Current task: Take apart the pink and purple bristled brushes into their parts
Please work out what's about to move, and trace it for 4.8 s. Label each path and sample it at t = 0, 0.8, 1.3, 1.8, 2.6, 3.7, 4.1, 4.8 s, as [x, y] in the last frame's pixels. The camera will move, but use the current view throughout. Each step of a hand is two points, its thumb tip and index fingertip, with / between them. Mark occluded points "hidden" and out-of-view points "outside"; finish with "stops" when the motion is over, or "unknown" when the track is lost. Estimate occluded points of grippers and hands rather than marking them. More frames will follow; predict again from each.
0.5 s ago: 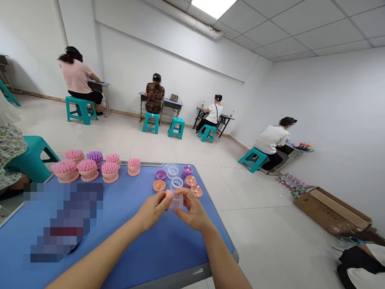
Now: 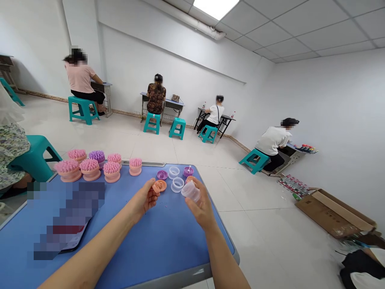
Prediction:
peach brush cap: [156, 188] [145, 178] [145, 180] [152, 189] [161, 203] stops
clear plastic brush body: [191, 191] [182, 198] [181, 200] stops
left hand: [157, 177]/[159, 189] [155, 179]/[150, 174] [156, 180]/[149, 175] [161, 194]/[154, 182] [161, 209]/[163, 200] [146, 186]/[145, 185] [133, 180]/[130, 174] [139, 171]/[131, 165]
right hand: [187, 199]/[189, 182] [179, 203]/[180, 189] [178, 204]/[180, 189] [181, 195]/[185, 182] [186, 193]/[185, 184] [186, 194]/[186, 186] [186, 194]/[184, 187] [212, 183]/[212, 182]

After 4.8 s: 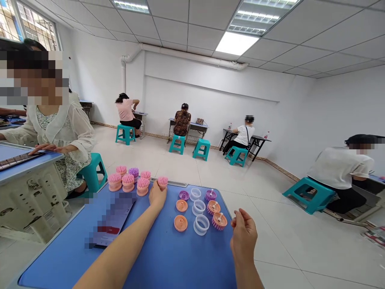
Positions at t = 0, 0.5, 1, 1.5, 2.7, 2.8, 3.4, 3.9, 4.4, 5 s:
pink bristled brush head: [162, 181] [164, 191] [168, 201] [178, 213] [179, 226] [179, 226] [178, 227] stops
clear plastic brush body: [162, 187] [164, 197] [165, 210] [168, 215] [171, 224] [170, 223] [168, 224] [169, 228] [169, 225] [171, 221]
peach brush cap: [162, 195] [163, 201] [163, 216] [164, 217] [164, 223] [162, 226] [161, 227] [162, 229] [161, 225] [163, 224]
left hand: [165, 187]/[159, 181] [168, 199]/[164, 190] [171, 214]/[168, 202] [174, 222]/[171, 211] [171, 216]/[170, 224] [170, 213]/[167, 222] [170, 214]/[165, 224] [170, 212]/[167, 225] [169, 208]/[168, 228] [171, 212]/[171, 221]
right hand: [237, 210]/[238, 209] [228, 209]/[230, 208] [206, 214]/[205, 211] [170, 222]/[178, 202] [173, 230]/[172, 216] [171, 236]/[172, 216] [171, 240]/[172, 213] [174, 241]/[169, 218] [176, 239]/[172, 216] [172, 235]/[172, 211]

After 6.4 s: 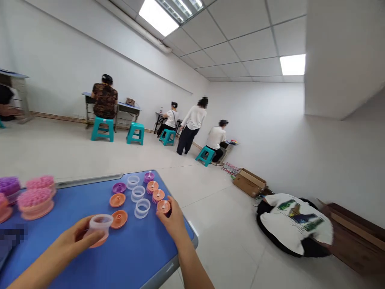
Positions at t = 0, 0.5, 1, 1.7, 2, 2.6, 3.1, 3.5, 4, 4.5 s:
clear plastic brush body: [100, 226] [107, 226] [113, 223] [115, 224] [114, 224] [105, 233] [103, 235] [107, 229] [112, 225] [145, 205]
peach brush cap: [98, 239] [94, 237] [103, 228] [104, 229] [102, 229] [92, 243] [90, 240] [82, 235] [84, 227] [89, 226]
left hand: [108, 229]/[109, 220] [107, 235]/[110, 216] [109, 234]/[109, 215] [109, 239]/[110, 215] [108, 237]/[107, 219] [94, 224]/[95, 245] [95, 223]/[96, 246] [84, 214]/[93, 231] [84, 210]/[96, 222] [92, 216]/[95, 231]
right hand: [159, 212]/[167, 196] [125, 228]/[129, 206] [113, 212]/[109, 217] [113, 212]/[110, 223] [114, 213]/[107, 222] [104, 236]/[104, 222] [103, 241]/[103, 227] [109, 238]/[101, 215] [110, 236]/[105, 211] [134, 211]/[141, 194]

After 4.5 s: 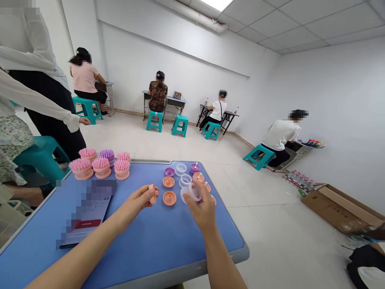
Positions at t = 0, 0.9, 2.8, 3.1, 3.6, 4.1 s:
clear plastic brush body: [194, 191] [198, 211] hidden hidden hidden [197, 212]
peach brush cap: [153, 194] [167, 217] hidden hidden hidden [174, 216]
left hand: [155, 187]/[156, 199] [171, 229]/[173, 213] unknown
right hand: [185, 193]/[191, 180] [192, 213]/[197, 199] unknown

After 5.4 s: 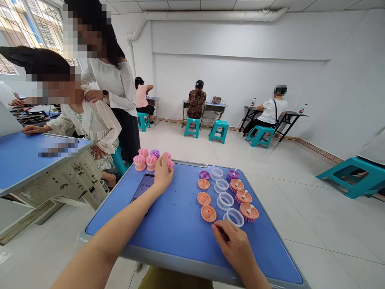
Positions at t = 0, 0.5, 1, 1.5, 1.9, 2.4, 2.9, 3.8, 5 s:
pink bristled brush head: [169, 165] [194, 206] [199, 199] [198, 206] [196, 207] [193, 206] [193, 205] [192, 208] [250, 236]
clear plastic brush body: hidden hidden [190, 202] [188, 206] [186, 207] [185, 205] [186, 205] [184, 207] [188, 205]
left hand: [170, 169]/[166, 153] [187, 209]/[195, 188] [187, 208]/[192, 190] [185, 207]/[190, 196] [183, 206]/[185, 202] [183, 193]/[183, 202] [184, 195]/[183, 201] [182, 190]/[180, 202] [191, 214]/[192, 209]
right hand: [215, 226]/[213, 230] [188, 214]/[192, 194] [197, 196]/[195, 188] [196, 203]/[190, 193] [188, 206]/[185, 202] [183, 219]/[188, 191] [188, 209]/[189, 191] [189, 214]/[184, 196] [246, 240]/[255, 228]

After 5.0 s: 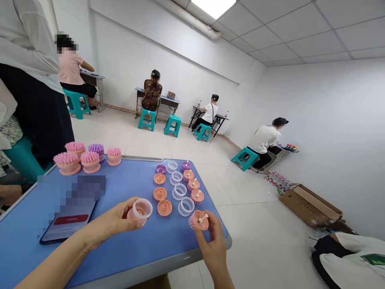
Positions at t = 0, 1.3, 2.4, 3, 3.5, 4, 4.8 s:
clear plastic brush body: [142, 210] [154, 232] hidden hidden [155, 242] [160, 236] [191, 224]
peach brush cap: [134, 217] [144, 234] hidden hidden [148, 235] [145, 231] [148, 231]
left hand: [146, 221]/[147, 214] [150, 247]/[157, 227] [155, 233]/[145, 248] [152, 256]/[160, 216] [153, 240]/[157, 230] [153, 234]/[151, 234] [149, 250]/[157, 224]
right hand: [196, 225]/[202, 212] [155, 231]/[151, 221] unknown

